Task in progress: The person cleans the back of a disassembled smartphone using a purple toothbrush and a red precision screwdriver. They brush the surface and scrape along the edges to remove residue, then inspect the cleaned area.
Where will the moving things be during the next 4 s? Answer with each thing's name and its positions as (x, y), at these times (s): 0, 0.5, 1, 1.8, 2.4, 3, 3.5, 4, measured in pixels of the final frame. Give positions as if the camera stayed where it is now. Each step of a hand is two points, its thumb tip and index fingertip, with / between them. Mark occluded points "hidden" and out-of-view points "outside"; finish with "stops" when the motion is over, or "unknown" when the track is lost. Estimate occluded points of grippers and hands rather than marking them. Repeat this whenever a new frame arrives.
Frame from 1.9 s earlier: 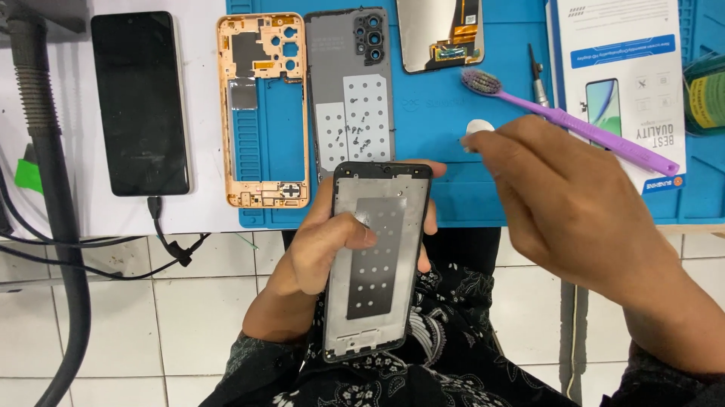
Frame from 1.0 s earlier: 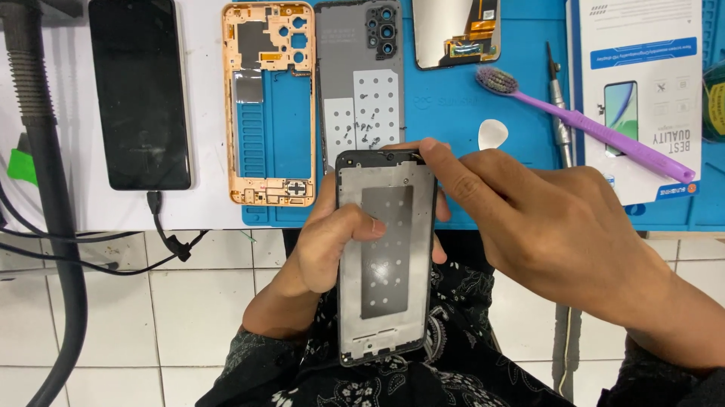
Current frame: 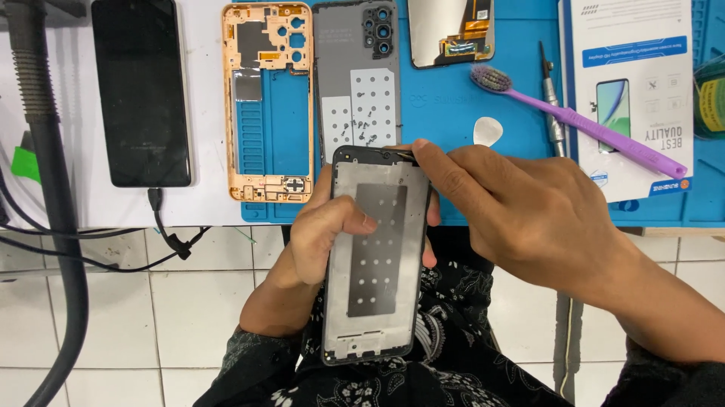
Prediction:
left hand: (353, 224)/(366, 230) (357, 218)/(370, 212) (348, 222)/(365, 230) (362, 223)/(373, 225) (351, 217)/(368, 227) (354, 220)/(369, 226) (371, 213)/(412, 142) (354, 220)/(368, 228)
right hand: (491, 166)/(426, 148) (496, 176)/(424, 150) (493, 173)/(421, 145) (487, 184)/(425, 145) (466, 175)/(419, 141) (424, 186)/(419, 140) (451, 180)/(418, 140) (454, 173)/(416, 138)

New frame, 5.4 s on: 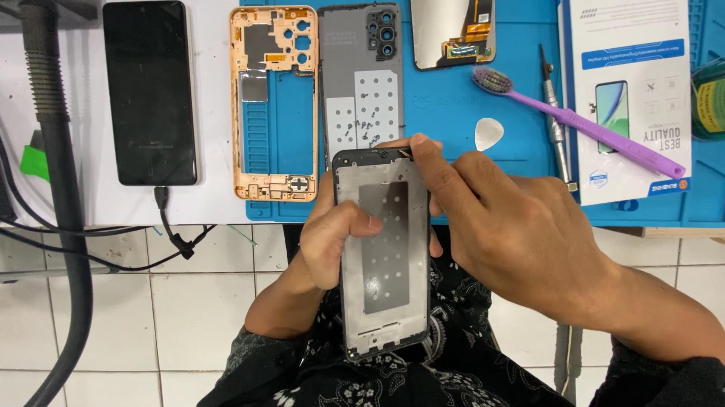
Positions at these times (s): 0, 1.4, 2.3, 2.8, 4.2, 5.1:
black and silver smartphone chassis: (383, 252) (385, 251) (382, 251) (383, 250) (385, 280) (433, 239)
red precision screwdriver: (407, 153) (408, 151) (403, 154) (408, 152) (511, 191) (564, 200)
left hand: (376, 218)/(416, 143) (378, 221)/(409, 139) (359, 224)/(369, 234) (378, 216)/(417, 143) (385, 267)/(470, 207) (429, 272)/(471, 161)
right hand: (458, 185)/(420, 145) (459, 178)/(421, 140) (442, 182)/(425, 144) (468, 169)/(423, 142) (521, 215)/(508, 172) (486, 212)/(509, 161)

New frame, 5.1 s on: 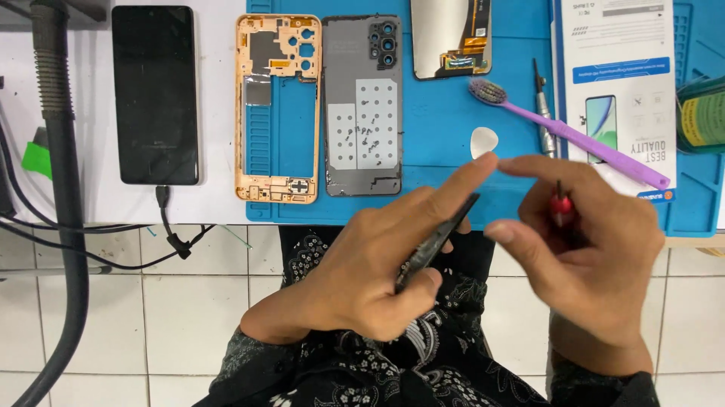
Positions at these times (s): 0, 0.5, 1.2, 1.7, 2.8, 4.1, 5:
black and silver smartphone chassis: (436, 243) (481, 228) (465, 228) (450, 294) (406, 229) stops
red precision screwdriver: (561, 208) (563, 252) (593, 241) (584, 221) (511, 173) (511, 173) (512, 150)
purple toothbrush: (569, 133) (569, 133) (569, 133) (569, 133) (569, 133) (606, 113) (573, 134)
left hand: (431, 275)/(474, 169) (517, 243)/(493, 150) (499, 278)/(477, 193) (444, 248)/(479, 208) (354, 151)/(460, 149) (371, 156)/(452, 152) (368, 167)/(423, 149)
right hand: (486, 219)/(509, 170) (498, 256)/(500, 222) (549, 255)/(515, 203) (517, 233)/(516, 210) (551, 141)/(556, 124) (608, 117)/(615, 118) (512, 169)/(522, 153)

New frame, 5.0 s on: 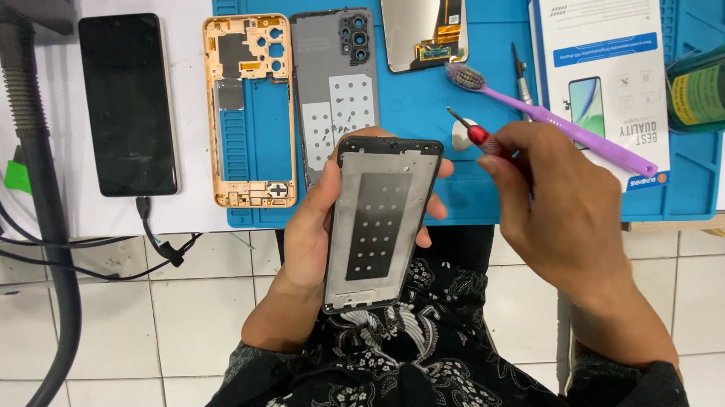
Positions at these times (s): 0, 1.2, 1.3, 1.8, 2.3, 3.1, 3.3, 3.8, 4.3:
red precision screwdriver: (485, 139) (525, 178) (525, 178) (431, 151) (429, 150) stops
left hand: (334, 166)/(393, 143) (351, 154)/(433, 128) (352, 152)/(431, 128) (355, 159)/(433, 130) (354, 160)/(433, 130) (348, 160)/(423, 128) stops
right hand: (493, 158)/(502, 141) (526, 174)/(455, 144) (513, 184)/(455, 146) (510, 175)/(452, 144) (516, 174)/(444, 142) (483, 174)/(442, 136) (492, 188)/(448, 134) (491, 179)/(452, 139) (484, 173)/(448, 141)

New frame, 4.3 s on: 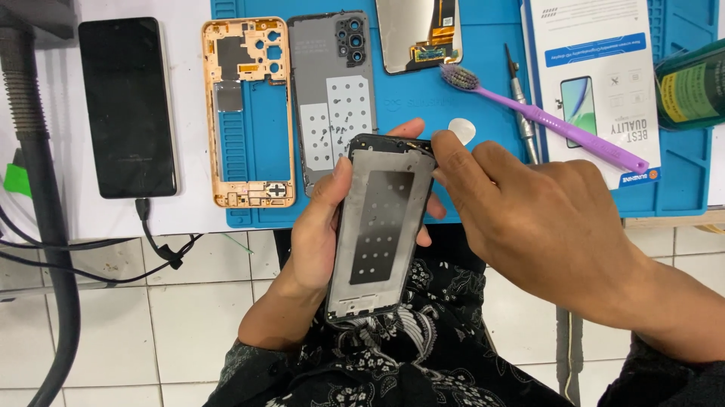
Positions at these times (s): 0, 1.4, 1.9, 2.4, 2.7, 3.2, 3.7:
red precision screwdriver: (421, 149) (476, 163) stops
purple toothbrush: (543, 118) (544, 94) (524, 106) (519, 110) (518, 128) (500, 136) (565, 153)
left hand: (345, 157)/(418, 124) (325, 145)/(398, 104) (326, 146)/(397, 100) (330, 157)/(403, 112) (333, 162)/(406, 113) (342, 154)/(423, 117) (340, 174)/(416, 117)
right hand: (479, 173)/(443, 141) (531, 96)/(559, 92) (579, 131)/(547, 86) (567, 106)/(523, 91) (575, 129)/(520, 109) (522, 122)/(474, 113) (599, 152)/(578, 128)

